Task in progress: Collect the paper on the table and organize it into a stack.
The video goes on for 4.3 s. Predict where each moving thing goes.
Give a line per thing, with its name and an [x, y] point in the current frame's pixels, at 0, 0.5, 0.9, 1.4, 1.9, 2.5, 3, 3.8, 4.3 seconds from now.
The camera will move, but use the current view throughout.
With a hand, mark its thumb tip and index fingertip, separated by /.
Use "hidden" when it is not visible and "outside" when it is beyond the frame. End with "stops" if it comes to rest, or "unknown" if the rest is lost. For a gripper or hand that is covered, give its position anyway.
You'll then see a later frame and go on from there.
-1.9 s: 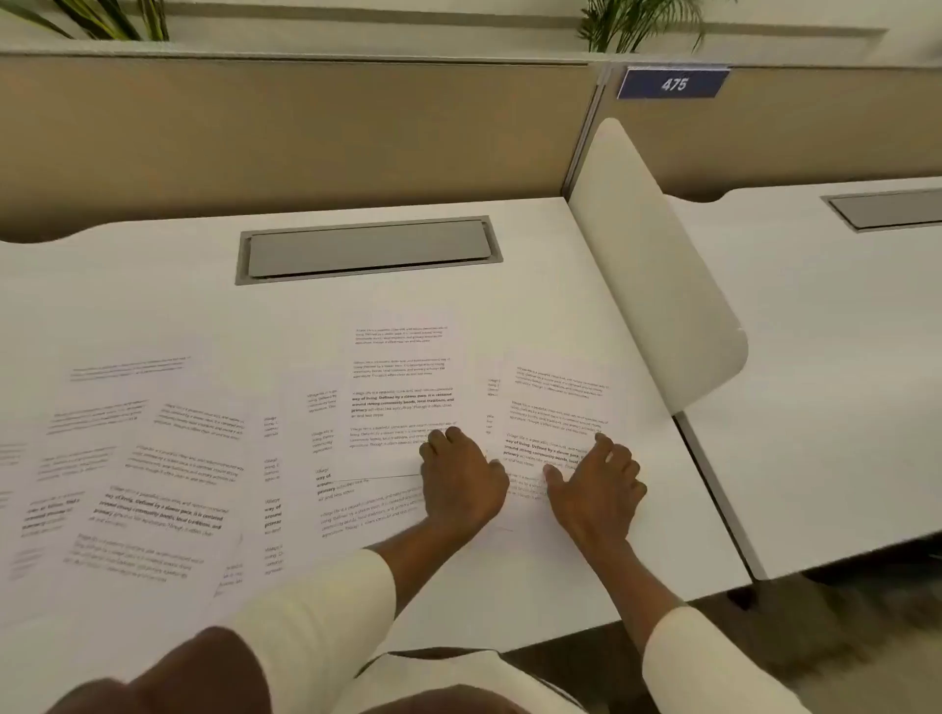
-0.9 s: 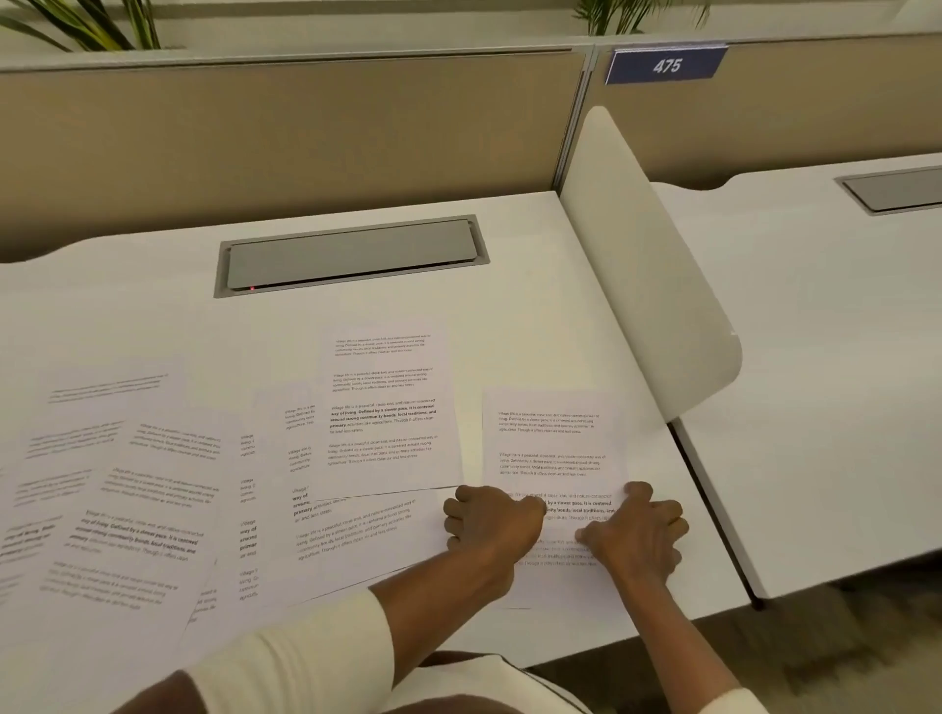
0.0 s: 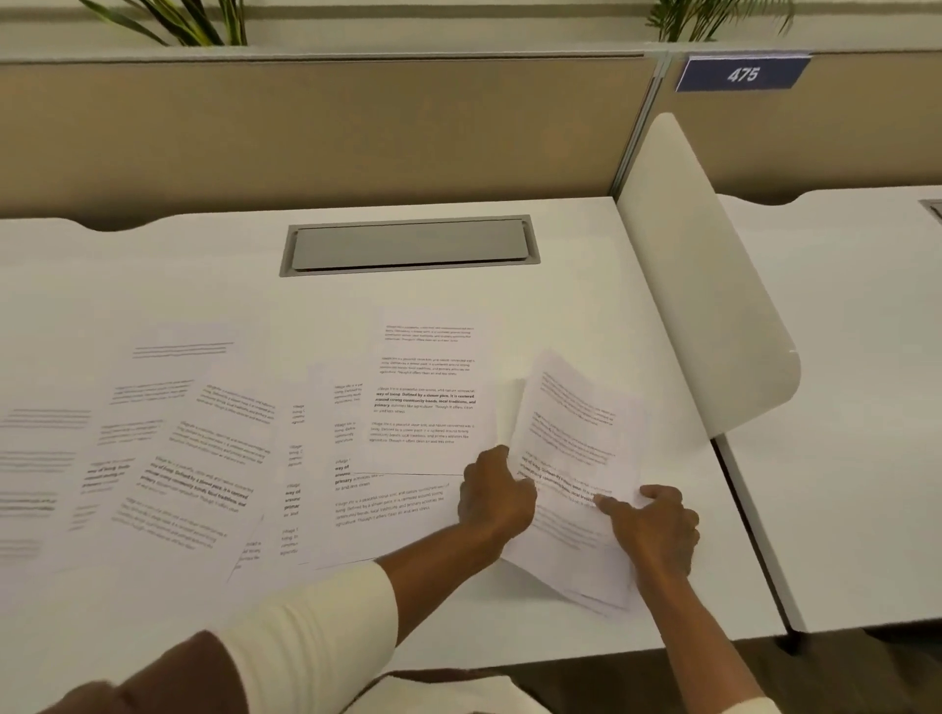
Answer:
stack of printed paper: [571, 483] [474, 414] [440, 391] [430, 394] [435, 396] [401, 463] [435, 399] [432, 394] [424, 406]
left hand: [526, 479]/[522, 467] [430, 420]/[429, 401] [407, 403]/[367, 403] [405, 390]/[347, 398] [395, 402]/[377, 405] [350, 472]/[330, 463] [389, 403]/[373, 393] [404, 393]/[363, 398] [384, 407]/[374, 400]
right hand: [591, 499]/[642, 494] [508, 421]/[525, 415] [468, 395]/[501, 389] [468, 419]/[501, 391] [461, 421]/[491, 394] [443, 481]/[459, 453] [467, 422]/[482, 403] [455, 430]/[494, 392] [462, 412]/[471, 414]

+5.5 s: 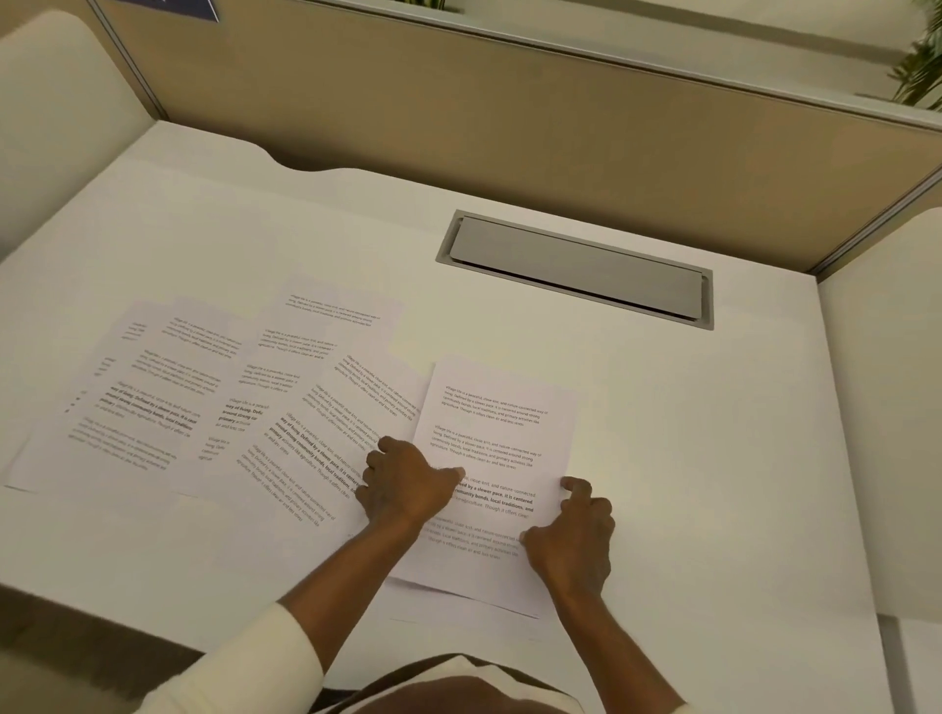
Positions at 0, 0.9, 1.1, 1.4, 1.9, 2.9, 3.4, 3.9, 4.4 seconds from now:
stack of printed paper: [486, 486] [524, 496] [563, 478] [602, 450] [500, 453] [350, 472] [343, 464] [321, 456] [274, 413]
printed paper sheet: [289, 362] [289, 362] [289, 362] [289, 362] [289, 362] [289, 362] [289, 362] [289, 362] [270, 386]
left hand: [464, 469]/[385, 449] [467, 495]/[468, 456] [482, 486]/[493, 448] [485, 463]/[489, 416] [423, 446]/[415, 429] [308, 436]/[280, 411] [317, 426]/[296, 426] [266, 426]/[279, 396] [223, 391]/[221, 379]
right hand: [534, 533]/[566, 485] [560, 514]/[583, 487] [575, 525]/[589, 491] [577, 498]/[618, 452] [509, 480]/[528, 465] [362, 478]/[409, 474] [364, 464]/[417, 455] [363, 431]/[416, 432] [313, 401]/[363, 386]

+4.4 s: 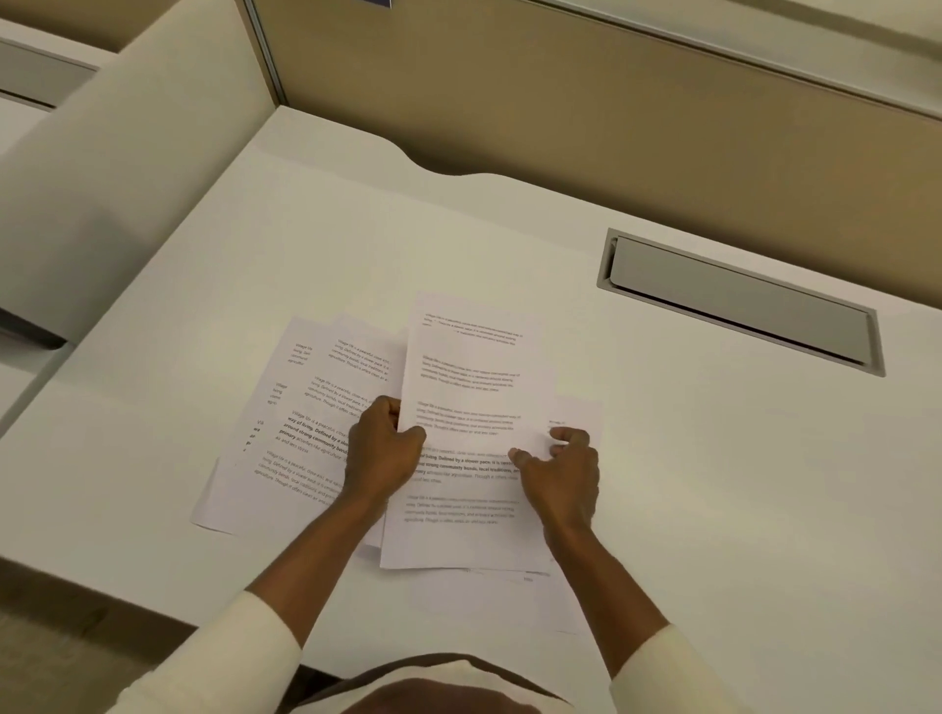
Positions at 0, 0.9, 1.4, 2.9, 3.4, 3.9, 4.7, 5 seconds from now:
stack of printed paper: [471, 456] [515, 471] [533, 489] [490, 488] [499, 518] [470, 497] [438, 492] [449, 491]
printed paper sheet: [471, 430] [512, 349] [512, 349] [512, 349] [512, 349] [512, 349] [655, 449] [631, 431]
printed paper sheet: [327, 430] [383, 428] [380, 441] hidden hidden hidden hidden hidden
left hand: [419, 431]/[413, 417] [463, 450]/[435, 424] [475, 453]/[470, 432] [433, 465]/[436, 438] [427, 441]/[453, 457] [431, 458]/[433, 422] [390, 457]/[388, 424] [406, 457]/[407, 427]
right hand: [512, 445]/[555, 429] [556, 451]/[606, 454] [575, 467]/[585, 477] outside [565, 487]/[579, 485] [581, 472]/[641, 474] [686, 477]/[705, 471] [672, 477]/[686, 467]

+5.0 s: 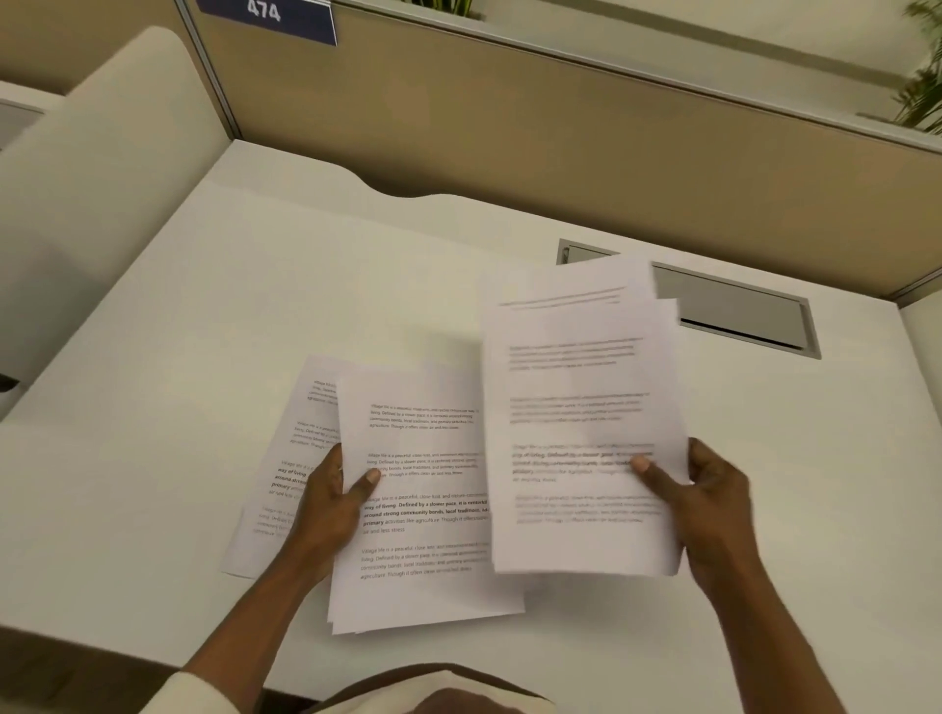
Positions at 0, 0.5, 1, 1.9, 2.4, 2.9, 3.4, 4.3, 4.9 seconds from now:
stack of printed paper: [421, 501] [458, 508] [408, 498] [368, 503] [397, 502] [423, 489] [353, 472] [349, 476] [395, 505]
printed paper sheet: [512, 444] [516, 454] [520, 464] [553, 533] [604, 458] [451, 486] hidden hidden hidden
left hand: [377, 471]/[376, 441] [398, 462]/[388, 444] [354, 475]/[345, 435] [318, 480]/[312, 446] [348, 478]/[343, 440] [348, 459]/[346, 424] [314, 431]/[297, 424] [315, 431]/[266, 450] [361, 467]/[358, 447]
right hand: [630, 465]/[642, 453] [508, 509]/[542, 545] [538, 468]/[556, 493] [555, 527]/[632, 498] [640, 463]/[654, 463] [483, 481]/[506, 456] [391, 483]/[424, 450] [392, 451]/[409, 442] [423, 456]/[446, 446]

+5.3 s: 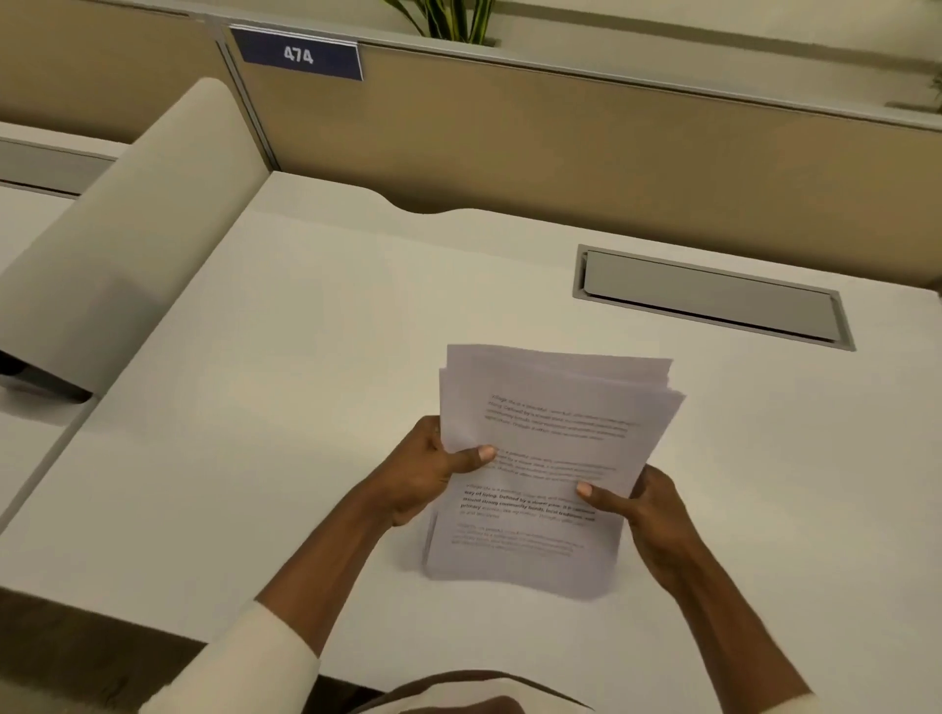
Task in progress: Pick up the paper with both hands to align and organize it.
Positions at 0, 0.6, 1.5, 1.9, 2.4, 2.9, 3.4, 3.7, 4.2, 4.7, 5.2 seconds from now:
stack of printed paper: [542, 471] [691, 420] [703, 393] [721, 395] [720, 387] [713, 383] [725, 386] [721, 382] [707, 381] [670, 418] [686, 417]
left hand: [488, 449]/[500, 427] [659, 405]/[651, 377] [641, 396]/[637, 370] [670, 394]/[650, 365] [643, 385]/[644, 368] [657, 383]/[639, 356] [662, 382]/[661, 358] [672, 386]/[657, 352] [659, 390]/[644, 364] [632, 426]/[620, 404] [654, 439]/[629, 415]
right hand: [574, 486]/[582, 449] [714, 445]/[744, 428] [722, 421]/[763, 399] [744, 421]/[784, 392] [746, 419]/[785, 397] [741, 415]/[765, 399] [749, 412]/[782, 394] [738, 409]/[773, 390] [723, 416]/[742, 404] [755, 469]/[729, 447] [733, 462]/[753, 447]

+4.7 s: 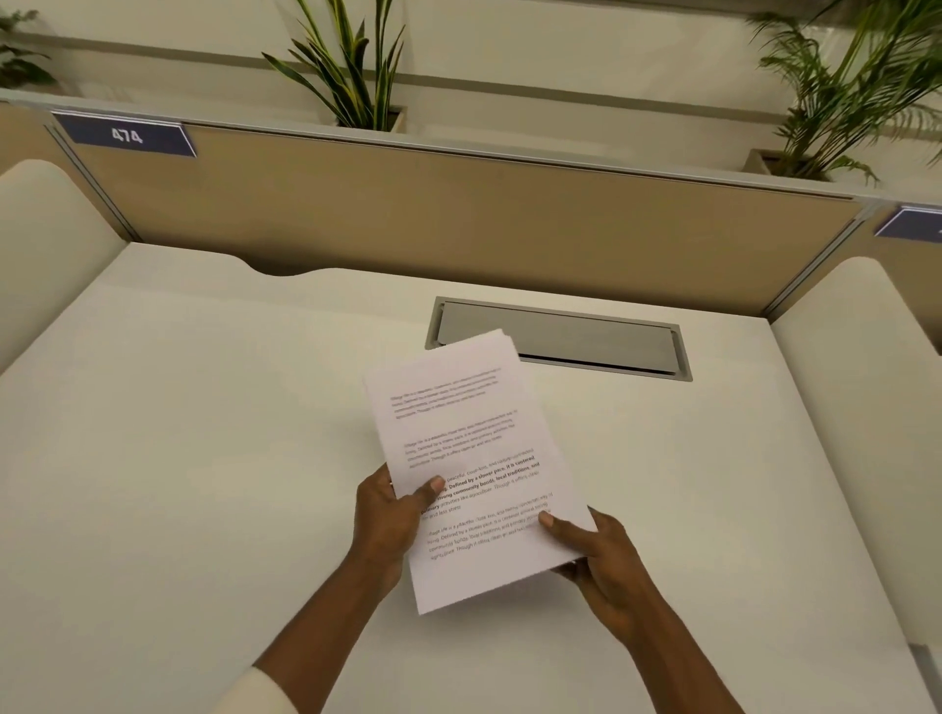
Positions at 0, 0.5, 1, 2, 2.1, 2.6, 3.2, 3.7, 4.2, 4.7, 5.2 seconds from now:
stack of printed paper: [474, 471] [494, 468] [517, 496] [510, 452] [509, 454] [509, 456] [509, 455] [498, 491] [520, 487] [534, 544] [534, 435]
left hand: [443, 482]/[433, 460] [461, 494]/[444, 470] [435, 463]/[436, 445] [436, 443]/[427, 419] [436, 444]/[426, 419] [430, 453]/[423, 431] [432, 451]/[424, 432] [427, 501]/[421, 481] [463, 528]/[450, 502] [456, 486]/[468, 498] [473, 432]/[478, 414]
right hand: [537, 519]/[533, 495] [537, 511]/[556, 493] [585, 499]/[593, 482] [570, 476]/[589, 454] [569, 479]/[589, 456] [566, 483]/[584, 460] [563, 484]/[577, 465] [584, 511]/[583, 500] [540, 508]/[567, 487] [568, 530]/[567, 498] [568, 460]/[579, 439]

